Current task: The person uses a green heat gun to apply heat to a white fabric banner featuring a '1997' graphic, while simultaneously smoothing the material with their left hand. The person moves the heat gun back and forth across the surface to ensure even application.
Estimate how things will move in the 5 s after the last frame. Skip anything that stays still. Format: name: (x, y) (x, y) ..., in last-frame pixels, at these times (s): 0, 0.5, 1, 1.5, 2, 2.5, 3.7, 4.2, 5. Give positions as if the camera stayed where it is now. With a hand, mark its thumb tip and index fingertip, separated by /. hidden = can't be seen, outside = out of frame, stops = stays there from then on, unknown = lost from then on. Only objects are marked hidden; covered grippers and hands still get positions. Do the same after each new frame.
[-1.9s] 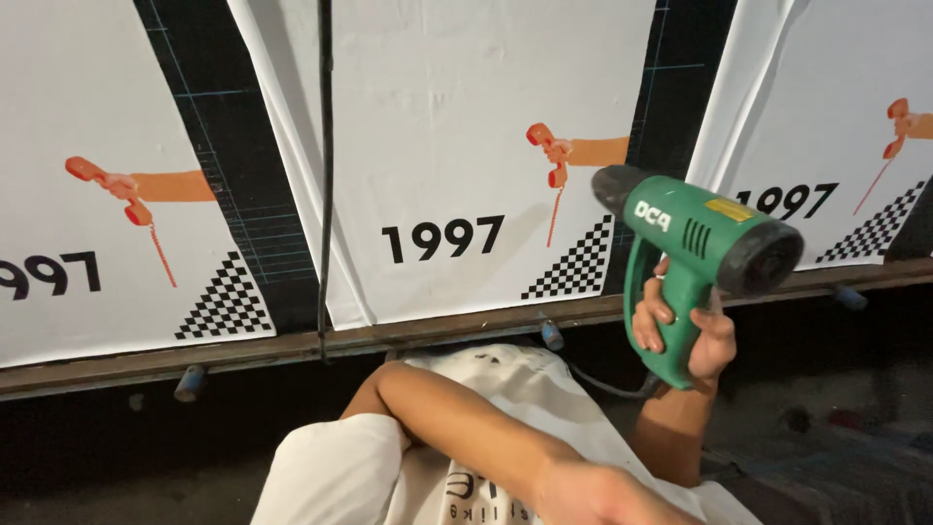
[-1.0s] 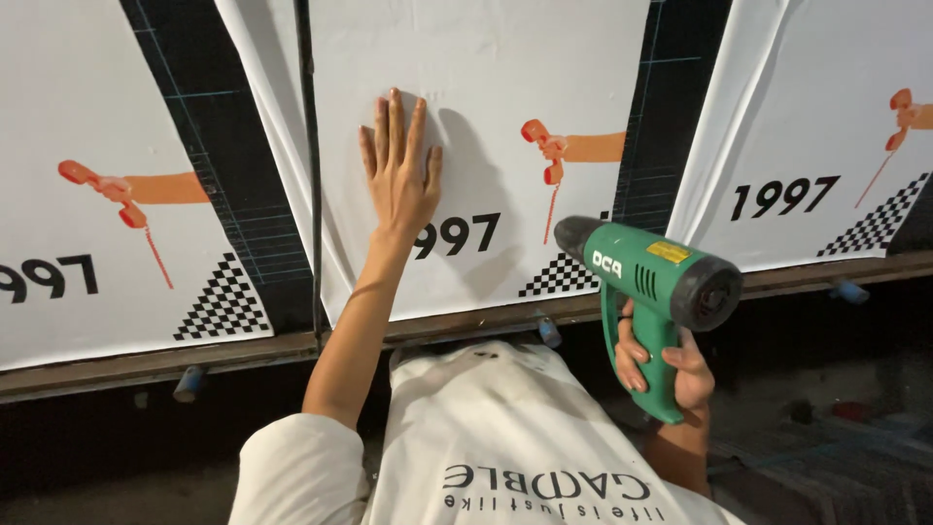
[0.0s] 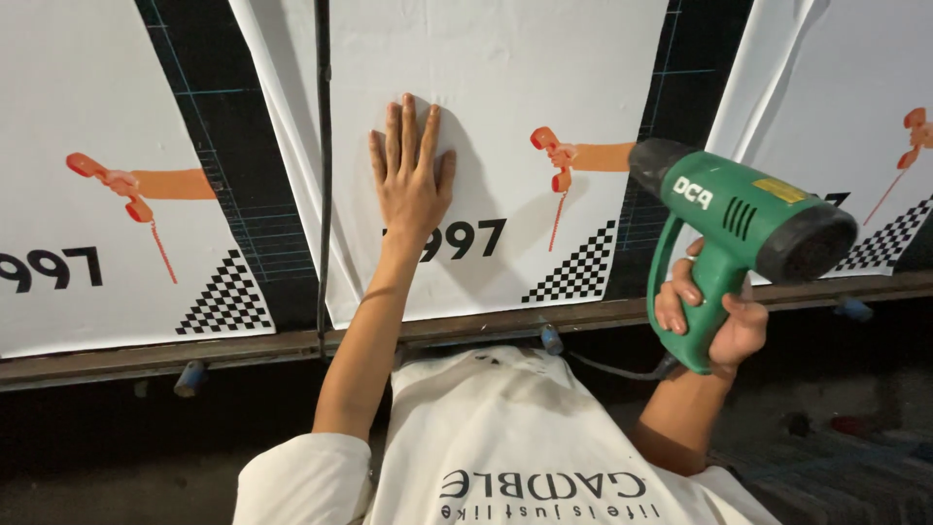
green heat gun: (729, 216) (734, 232) (671, 251) (685, 236) (665, 308) (690, 354) (685, 316) (702, 313) (713, 264)
black power cord: (327, 168) (327, 168) (327, 168) (327, 168) (327, 168) (327, 168) (409, 187) (320, 164) (477, 158)
left hand: (445, 147)/(433, 109) (445, 147)/(432, 109) (446, 147)/(433, 108) (450, 145)/(437, 106) (458, 146)/(447, 106) (463, 154)/(446, 112) (296, 356)/(261, 320) (313, 282)/(276, 254) (519, 141)/(522, 99)
right hand: (726, 301)/(691, 254) (728, 317)/(694, 273) (688, 335)/(640, 286) (690, 330)/(650, 277) (670, 387)/(637, 344) (676, 433)/(655, 379) (681, 406)/(648, 344) (696, 408)/(661, 342) (711, 352)/(674, 304)

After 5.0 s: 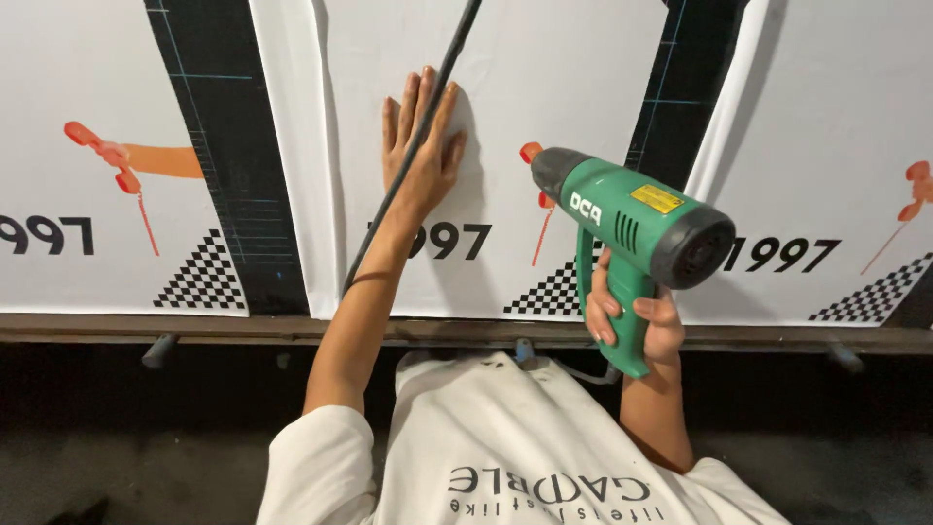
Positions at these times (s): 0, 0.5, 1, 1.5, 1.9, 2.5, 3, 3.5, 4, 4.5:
green heat gun: (630, 222) (643, 210) (645, 218) (665, 184) (683, 185) (723, 169) (676, 205) (652, 235) (645, 261) (662, 223)
black power cord: (414, 146) (408, 147) (393, 145) (391, 142) (390, 138) (388, 135) (392, 135) (393, 142) stops
left hand: (456, 128)/(450, 87) (463, 127)/(454, 85) (454, 113)/(443, 70) (453, 112)/(441, 69) stops
right hand: (634, 305)/(601, 264) (648, 290)/(618, 254) (653, 291)/(621, 259) (665, 263)/(635, 227) (686, 263)/(654, 228) (712, 246)/(683, 210) (682, 280)/(646, 245) (664, 305)/(628, 272) (660, 329)/(627, 300) (669, 301)/(635, 263)

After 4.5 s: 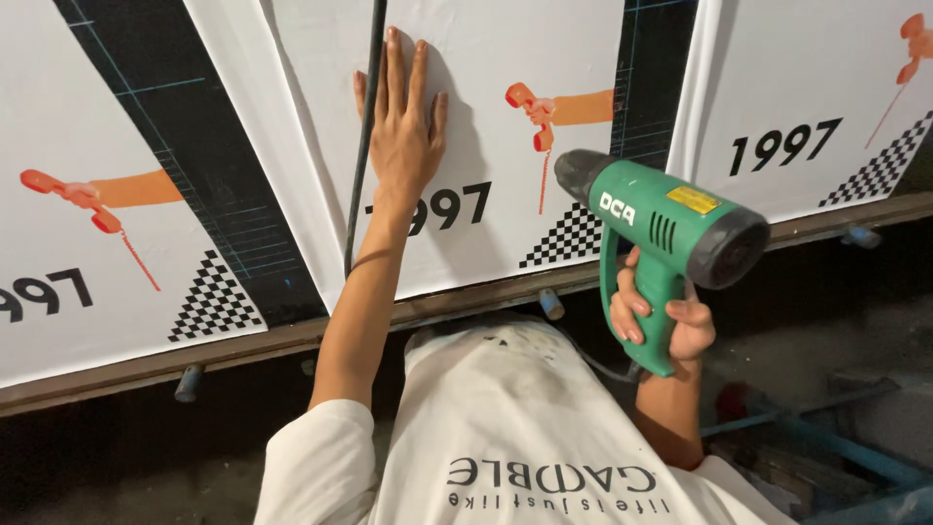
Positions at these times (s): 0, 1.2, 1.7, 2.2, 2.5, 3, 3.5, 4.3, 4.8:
green heat gun: (660, 222) (697, 180) (743, 160) (687, 168) (656, 148) (658, 160) (667, 215) (724, 197) (729, 182)
left hand: (436, 91)/(419, 45) (486, 111)/(474, 61) (517, 146)/(525, 100) (506, 141)/(507, 94) (484, 124)/(476, 79) (476, 116)/(492, 78) (514, 128)/(513, 80) (516, 143)/(520, 95) (515, 144)/(521, 98)
right hand: (667, 307)/(630, 265) (713, 266)/(667, 224) (739, 251)/(700, 205) (699, 258)/(654, 212) (672, 240)/(624, 196) (670, 250)/(626, 206) (682, 296)/(638, 257) (729, 284)/(683, 236) (731, 270)/(689, 223)

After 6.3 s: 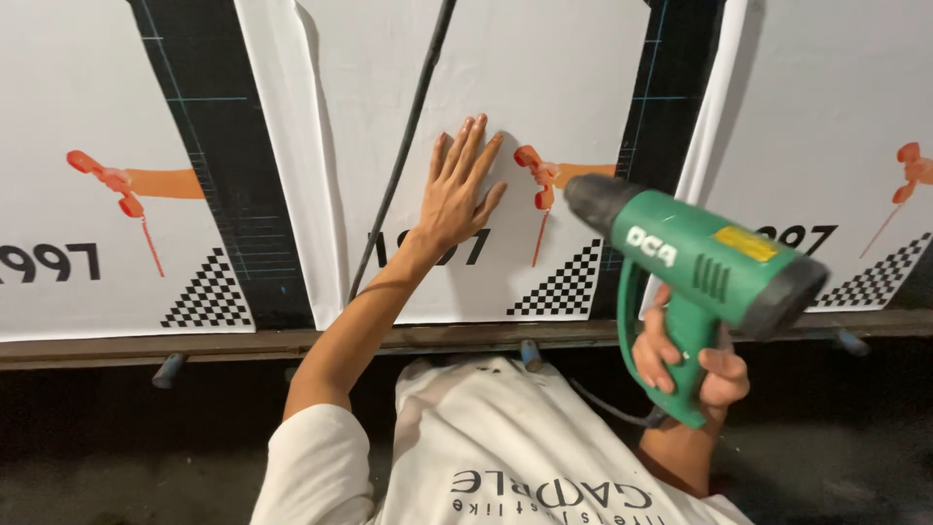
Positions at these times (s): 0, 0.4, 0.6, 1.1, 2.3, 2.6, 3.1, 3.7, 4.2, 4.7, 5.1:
green heat gun: (697, 260) (755, 274) (844, 256) (768, 268) (652, 118) (641, 115) (653, 108) (673, 155) (669, 193) (656, 231) (680, 195)
black power cord: (405, 149) (455, 148) (557, 119) (651, 147) (418, 73) (414, 48) (426, 53) (424, 67) (425, 83) stops
left hand: (507, 181)/(503, 136) (530, 187)/(515, 136) (564, 188)/(519, 128) (540, 270)/(561, 218) (445, 88)/(421, 47) (478, 56)/(473, 8) (475, 58)/(474, 15) (488, 61)/(487, 17) (493, 66)/(492, 24) (498, 70)/(495, 27) (501, 70)/(495, 26)
right hand: (698, 364)/(654, 296) (730, 362)/(709, 310) (813, 363)/(781, 308) (770, 352)/(732, 306) (667, 204)/(624, 161) (650, 197)/(614, 166) (654, 187)/(622, 153) (676, 229)/(643, 197) (675, 264)/(643, 232) (671, 296)/(636, 268) (685, 269)/(650, 235)

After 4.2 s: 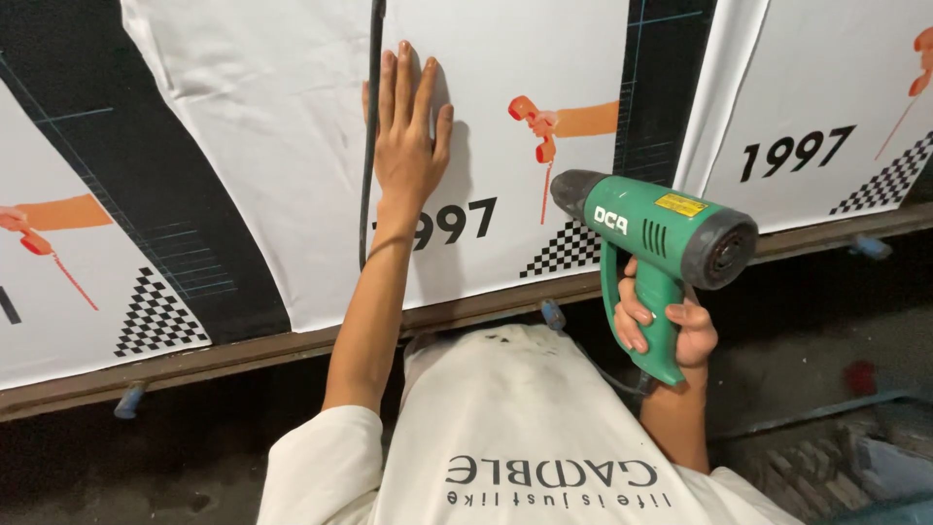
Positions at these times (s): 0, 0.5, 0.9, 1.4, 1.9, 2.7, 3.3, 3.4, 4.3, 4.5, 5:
green heat gun: (653, 230) (645, 267) (665, 231) (662, 194) (667, 163) (703, 184) (746, 166) (743, 174) (744, 183) (744, 176) (680, 177)
black power cord: (370, 137) (371, 143) (369, 142) (368, 138) (369, 136) (409, 138) (401, 137) (399, 135) (403, 138) (405, 139) (396, 141)
left hand: (441, 104)/(432, 61) (448, 107)/(435, 65) (452, 106)/(434, 65) (446, 107)/(430, 64) (449, 111)/(431, 63) (509, 90)/(485, 43) (518, 91)/(482, 36) (520, 89)/(483, 35) (519, 88)/(485, 36) (517, 89)/(484, 38) (480, 96)/(469, 55)
right hand: (669, 312)/(630, 274) (669, 341)/(629, 309) (680, 315)/(638, 275) (683, 280)/(634, 239) (687, 257)/(634, 214) (723, 273)/(675, 231) (749, 257)/(707, 211) (749, 262)/(705, 215) (749, 273)/(705, 225) (744, 269)/(704, 219) (704, 272)/(648, 228)

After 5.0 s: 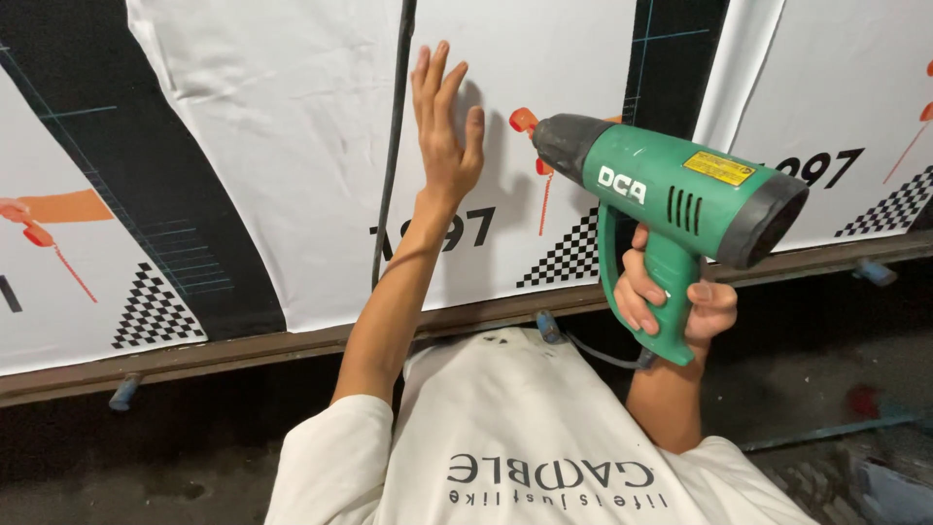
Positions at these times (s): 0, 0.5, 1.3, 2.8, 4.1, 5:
green heat gun: (674, 195) (677, 235) (684, 250) (659, 276) (516, 299) (34, 338)
black power cord: (394, 146) (402, 146) (399, 147) (412, 124) (355, 181) outside
left hand: (480, 105)/(469, 64) (514, 100)/(496, 66) (516, 101)/(493, 60) (463, 159)/(425, 111) (285, 303)/(298, 241) outside
right hand: (693, 292)/(639, 244) (698, 321)/(649, 276) (699, 336)/(653, 292) (671, 365)/(631, 312) (492, 383)/(487, 328) (58, 425)/(36, 378)

